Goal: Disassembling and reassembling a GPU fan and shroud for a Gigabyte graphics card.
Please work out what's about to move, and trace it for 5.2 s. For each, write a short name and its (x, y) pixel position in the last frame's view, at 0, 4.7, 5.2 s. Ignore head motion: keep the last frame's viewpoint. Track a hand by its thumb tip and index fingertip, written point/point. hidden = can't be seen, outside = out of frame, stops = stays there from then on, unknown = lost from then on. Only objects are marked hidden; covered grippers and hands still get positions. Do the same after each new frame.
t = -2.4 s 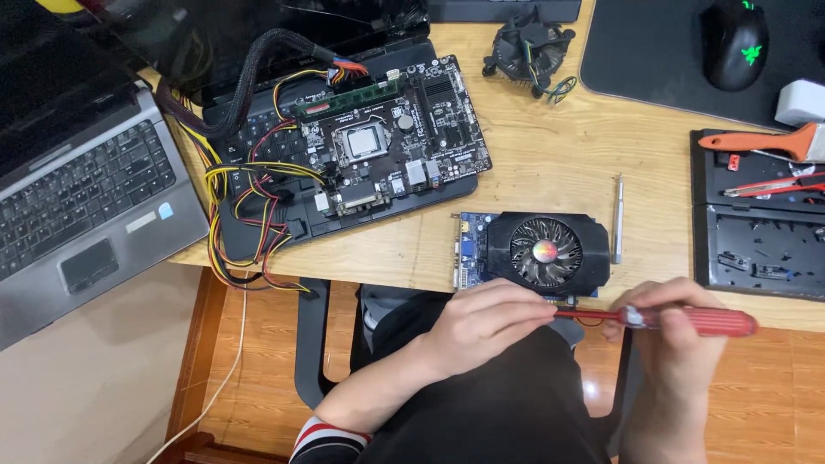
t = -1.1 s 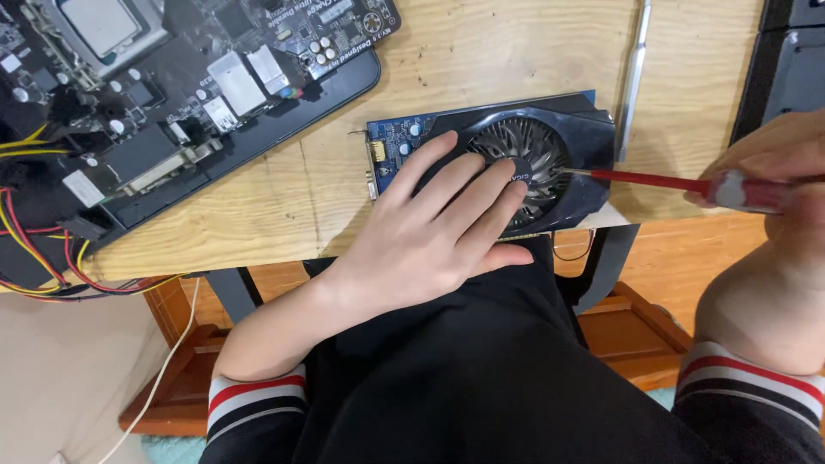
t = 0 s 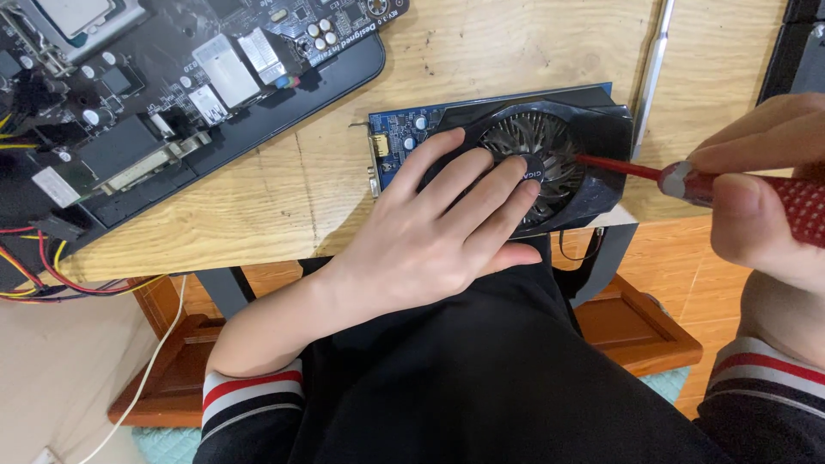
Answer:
red screwdriver with clear neck: (703, 184) hidden (724, 147)
left hand: (532, 266)/(525, 188) (537, 159)/(565, 101) (538, 171)/(551, 147)

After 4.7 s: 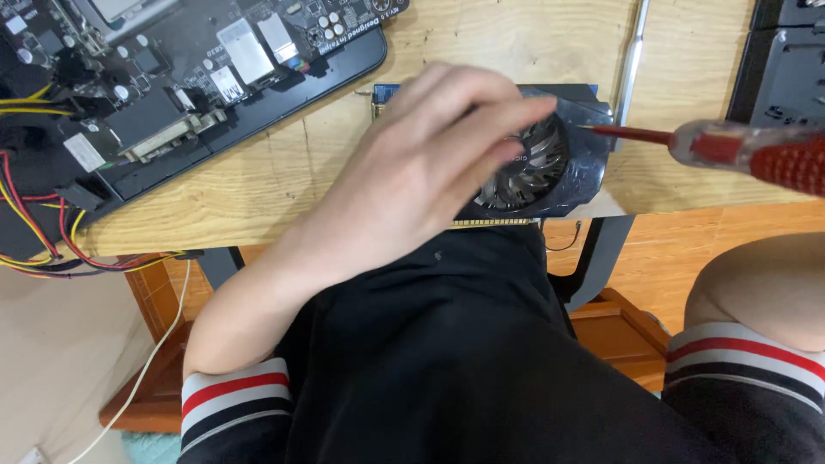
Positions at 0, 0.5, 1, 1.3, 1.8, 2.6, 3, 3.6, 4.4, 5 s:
red screwdriver with clear neck: hidden (689, 147) (680, 120) (664, 119) (620, 139) (609, 151) (595, 165) (706, 122) (687, 112) (685, 105)
blue Gigabyte graphics card with black fan shroud: (495, 155) (495, 155) (495, 155) (495, 155) (495, 155) (495, 155) (495, 155) (472, 152) (480, 151) (479, 150)
left hand: (524, 161)/(546, 106) (525, 172)/(536, 149) (516, 186)/(518, 159) (496, 193)/(495, 161) (466, 180)/(455, 143) (452, 210)/(449, 171) (484, 243)/(468, 209) (500, 215)/(499, 166) (503, 213)/(503, 174) (489, 204)/(504, 173)

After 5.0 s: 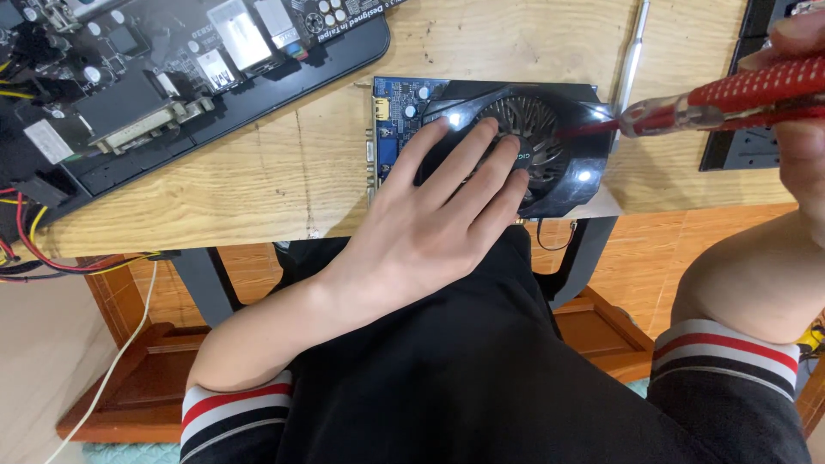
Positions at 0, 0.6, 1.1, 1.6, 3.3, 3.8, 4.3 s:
red screwdriver with clear neck: (690, 111) (664, 152) (752, 115) outside outside (805, 101) (741, 117)
blue Gigabyte graphics card with black fan shroud: (490, 150) (484, 148) (507, 148) (518, 141) (529, 147) (503, 159) (531, 151)
left hand: (498, 204)/(515, 174) (487, 206)/(509, 171) (499, 208)/(541, 159) (518, 207)/(547, 166) (531, 206)/(559, 165) (616, 181)/(612, 126) (622, 181)/(640, 153)
right hand: (768, 124)/(764, 52) (698, 200)/(703, 141) unknown

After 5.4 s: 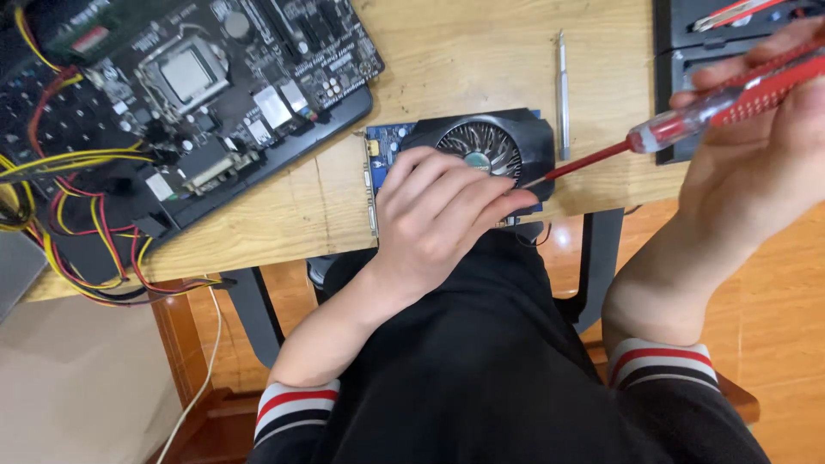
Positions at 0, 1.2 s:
red screwdriver with clear neck: (683, 122) (594, 198)
left hand: (531, 200)/(505, 180) (482, 194)/(469, 197)

